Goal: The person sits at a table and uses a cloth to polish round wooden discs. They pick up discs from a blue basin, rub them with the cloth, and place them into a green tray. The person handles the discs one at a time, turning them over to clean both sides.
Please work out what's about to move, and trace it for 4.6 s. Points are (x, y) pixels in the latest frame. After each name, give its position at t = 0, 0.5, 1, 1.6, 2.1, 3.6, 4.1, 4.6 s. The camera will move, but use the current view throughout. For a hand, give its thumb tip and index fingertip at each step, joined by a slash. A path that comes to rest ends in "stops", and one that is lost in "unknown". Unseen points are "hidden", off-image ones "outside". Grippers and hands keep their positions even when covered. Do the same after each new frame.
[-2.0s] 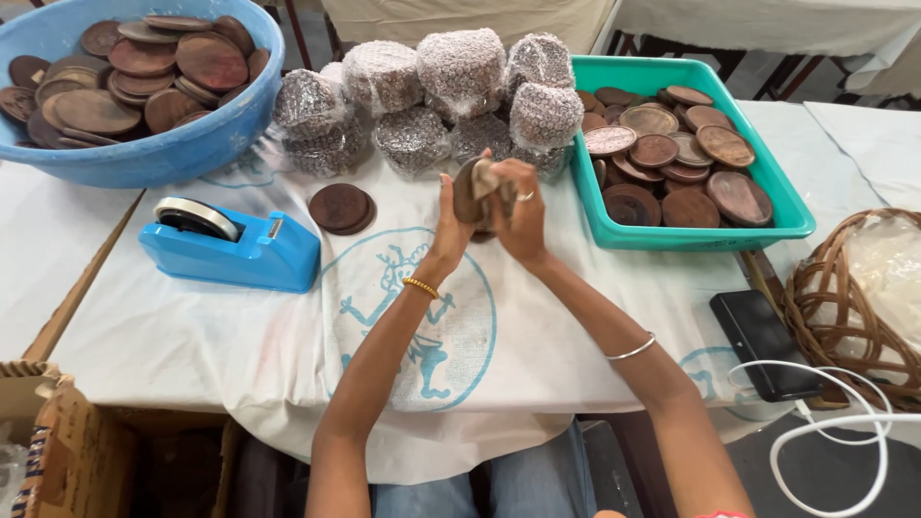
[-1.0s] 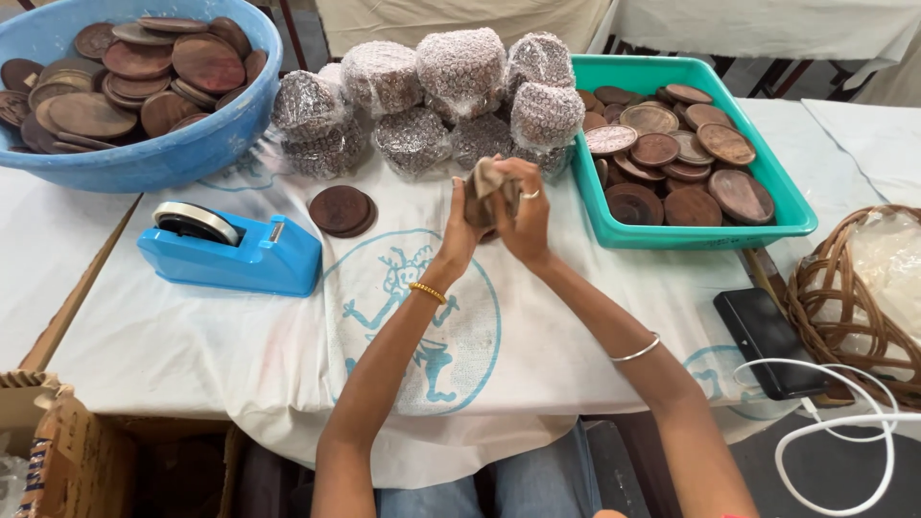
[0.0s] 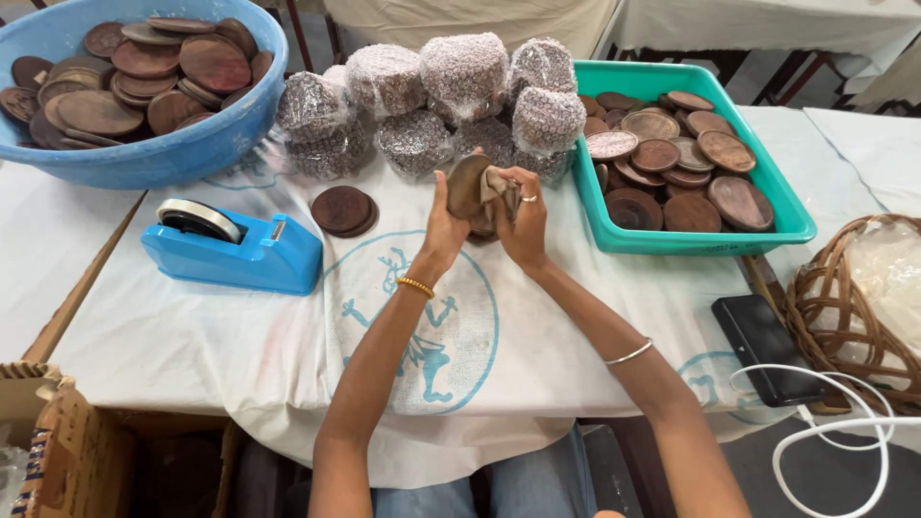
beige polishing cloth: (495, 187) (472, 208) (478, 196) (483, 189) (477, 203) (479, 141) (475, 145) (486, 142)
olive-brown wooden disc: (469, 187) (476, 188) (485, 186) (479, 199) (485, 186) (488, 133) (474, 145) (488, 155)
left hand: (436, 173)/(480, 159) (441, 182)/(481, 171) (451, 179)/(490, 173) (454, 182)/(493, 173) (448, 178)/(489, 171) (438, 113)/(509, 109) (431, 130)/(487, 119) (447, 132)/(503, 132)
right hand: (488, 196)/(499, 179) (477, 210)/(484, 189) (483, 201)/(489, 182) (484, 194)/(490, 179) (478, 205)/(481, 188) (485, 154)/(483, 130) (487, 158)/(477, 131) (495, 144)/(490, 115)

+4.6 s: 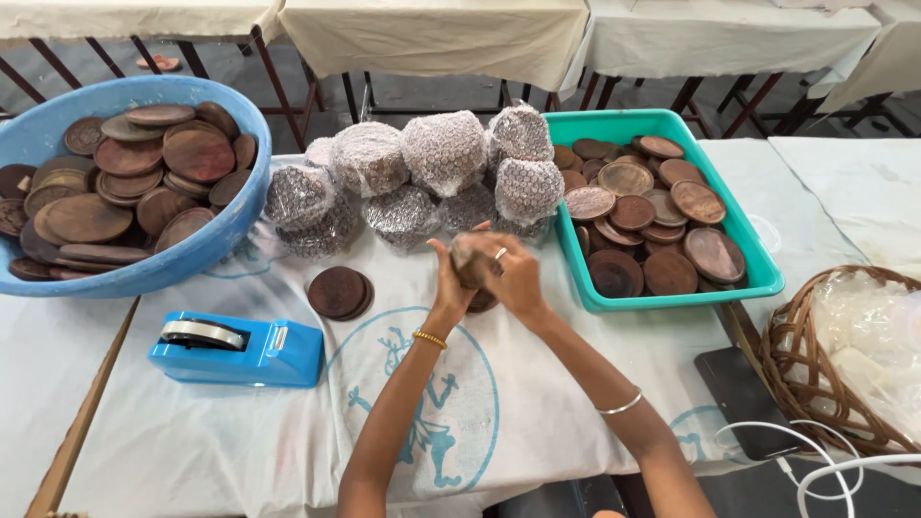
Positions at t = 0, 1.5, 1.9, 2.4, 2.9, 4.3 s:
beige polishing cloth: (468, 259) (466, 266) (470, 279) (461, 284) (481, 256) (462, 283)
olive-brown wooden disc: (469, 256) (477, 256) (463, 247) (453, 242) (460, 251) (471, 257)
left hand: (429, 242)/(481, 229) (426, 243)/(497, 232) (413, 237)/(473, 215) (406, 228)/(467, 213) (422, 229)/(477, 218) (417, 233)/(487, 232)
right hand: (476, 257)/(470, 236) (474, 270)/(468, 254) (477, 279)/(475, 258) (465, 280)/(462, 259) (485, 256)/(488, 234) (462, 277)/(460, 257)

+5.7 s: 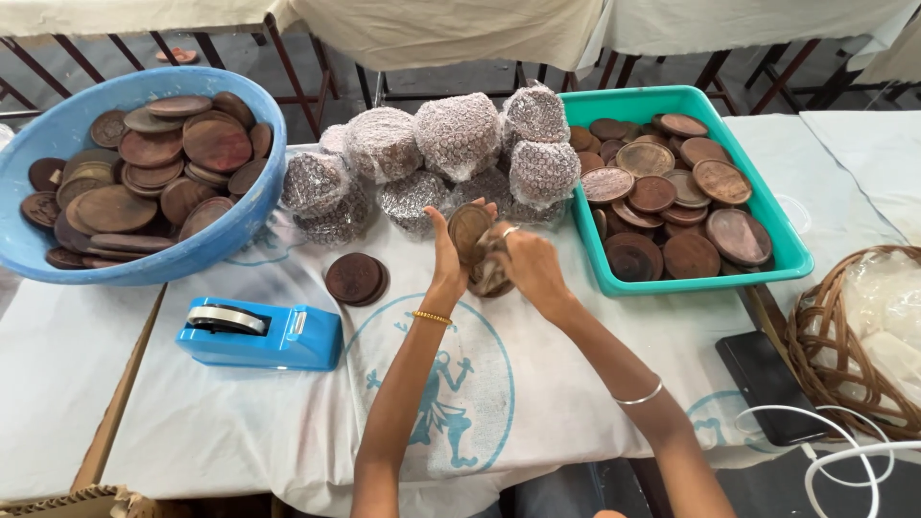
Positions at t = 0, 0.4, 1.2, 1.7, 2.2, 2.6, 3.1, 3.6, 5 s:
beige polishing cloth: (492, 262) (498, 242) (559, 203) (571, 192) (571, 193) (567, 196) (565, 201) (562, 204) (516, 209)
olive-brown wooden disc: (471, 232) (476, 237) (477, 237) (502, 257) (501, 266) stops
dark brown wooden disc: (363, 281) (363, 281) (363, 281) (363, 281) (363, 281) (384, 282) (408, 283) (403, 289) (477, 222)
dark reddish-brown wooden disc: (353, 276) (353, 276) (353, 276) (353, 276) (353, 276) (353, 276) (408, 272) (367, 258) (375, 259)
left hand: (427, 211)/(486, 203) (428, 210)/(493, 210) (467, 215)/(472, 204) (480, 242)/(481, 218) (468, 262)/(484, 247) (401, 283)/(371, 231) (408, 305)/(408, 252) (396, 303)/(391, 249) (483, 270)/(472, 196)
right hand: (492, 248)/(496, 232) (501, 236)/(503, 221) (558, 196)/(569, 179) (572, 184)/(591, 166) (570, 186)/(586, 166) (569, 188)/(586, 168) (563, 194)/(578, 174) (558, 200)/(572, 177) (518, 210)/(525, 187)

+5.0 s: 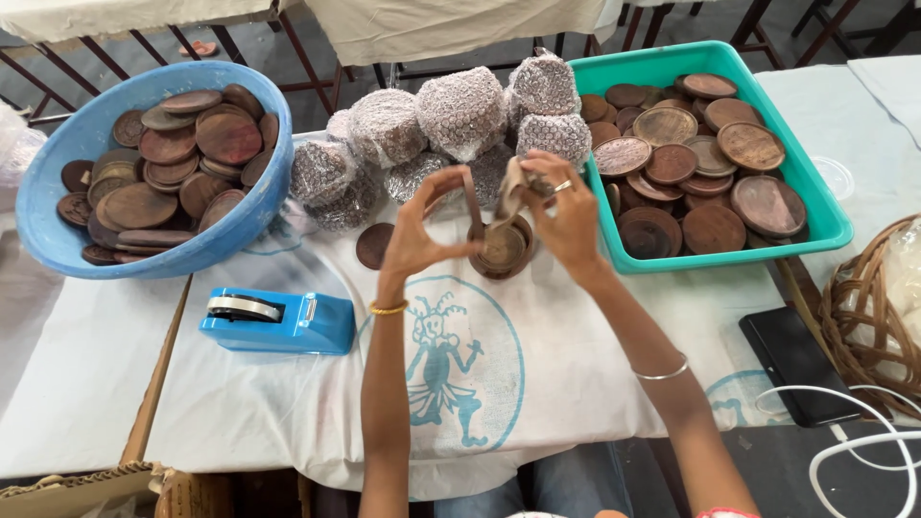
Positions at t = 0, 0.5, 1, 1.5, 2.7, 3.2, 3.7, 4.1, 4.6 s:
beige polishing cloth: (514, 190) (523, 179) (515, 187) (474, 207) (490, 210) (490, 221) (496, 200) (504, 197) (517, 179)
dark brown wooden disc: (473, 206) (495, 192) (501, 202) (501, 189) (478, 185) (488, 185) (500, 212) (487, 191) (504, 198)
left hand: (482, 255)/(468, 178) (468, 187)/(499, 186) (472, 188)/(508, 187) (463, 199)/(497, 190) (454, 192)/(483, 181) (460, 186)/(496, 180) (485, 198)/(515, 200) (454, 188)/(493, 181) (475, 189)/(513, 184)
right hand: (516, 191)/(522, 167) (530, 179)/(527, 155) (519, 182)/(513, 161) (490, 214)/(478, 186) (483, 220)/(486, 187) (497, 211)/(490, 186) (502, 202)/(493, 185) (507, 199)/(506, 179) (519, 180)/(520, 160)

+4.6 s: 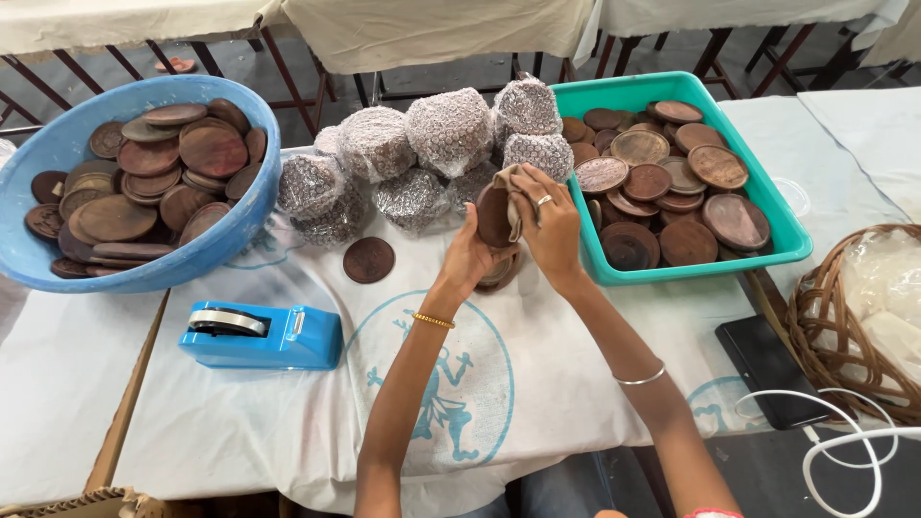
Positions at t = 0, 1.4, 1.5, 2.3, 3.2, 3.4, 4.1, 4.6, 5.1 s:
beige polishing cloth: (509, 196) (465, 200) (480, 192) (492, 194) (465, 199) (485, 195) (470, 259) (471, 215) (446, 217)
dark brown wooden disc: (495, 214) (481, 229) (479, 224) (478, 213) (473, 229) (475, 217) (443, 223) (459, 230) (476, 222)
left hand: (468, 205)/(503, 201) (485, 231)/(482, 217) (486, 225)/(482, 211) (479, 220)/(469, 209) (472, 232)/(473, 219) (475, 224)/(474, 210) (418, 199)/(413, 178) (443, 199)/(473, 184) (441, 200)/(489, 187)
right hand: (512, 196)/(512, 177) (491, 215)/(471, 199) (501, 205)/(486, 184) (499, 208)/(492, 182) (489, 224)/(477, 197) (498, 214)/(491, 186) (473, 239)/(464, 211) (479, 241)/(475, 200) (468, 250)/(455, 219)

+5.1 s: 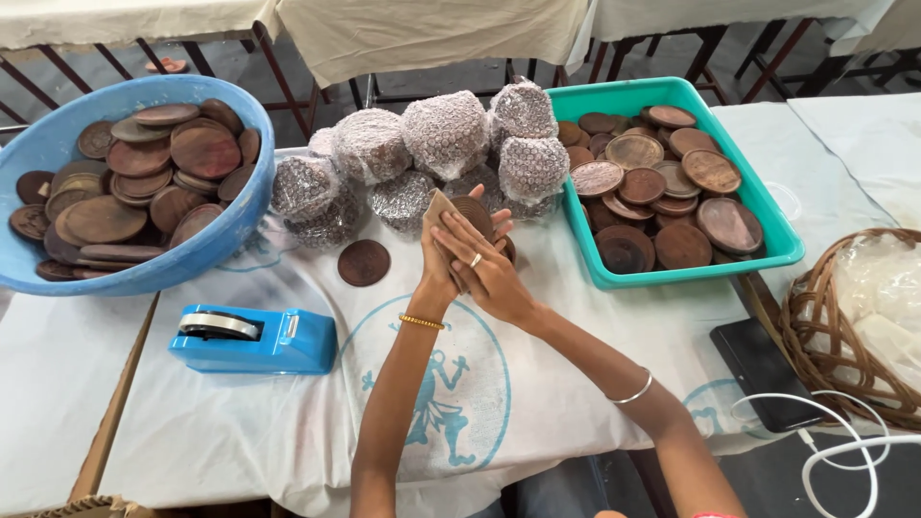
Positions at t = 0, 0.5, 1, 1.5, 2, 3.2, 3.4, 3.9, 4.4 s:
beige polishing cloth: (439, 219) (448, 219) (463, 234) (441, 249) (458, 241) (452, 247) (473, 227) (474, 239) (468, 232)
dark brown wooden disc: (468, 224) (461, 230) (447, 222) (445, 217) (453, 233) (463, 222) (470, 238) (450, 223) (464, 240)
left hand: (433, 203)/(481, 190) (431, 202)/(481, 190) (423, 201)/(460, 178) (405, 200)/(440, 180) (440, 199)/(488, 191) (429, 200)/(474, 187) (458, 207)/(508, 202) (423, 204)/(457, 183) (450, 209)/(501, 204)
right hand: (461, 252)/(447, 221) (462, 250)/(450, 211) (473, 246)/(472, 206) (456, 267)/(439, 234) (468, 248)/(457, 210) (462, 265)/(449, 240) (479, 243)/(470, 227) (478, 243)/(471, 222) (472, 246)/(461, 228)

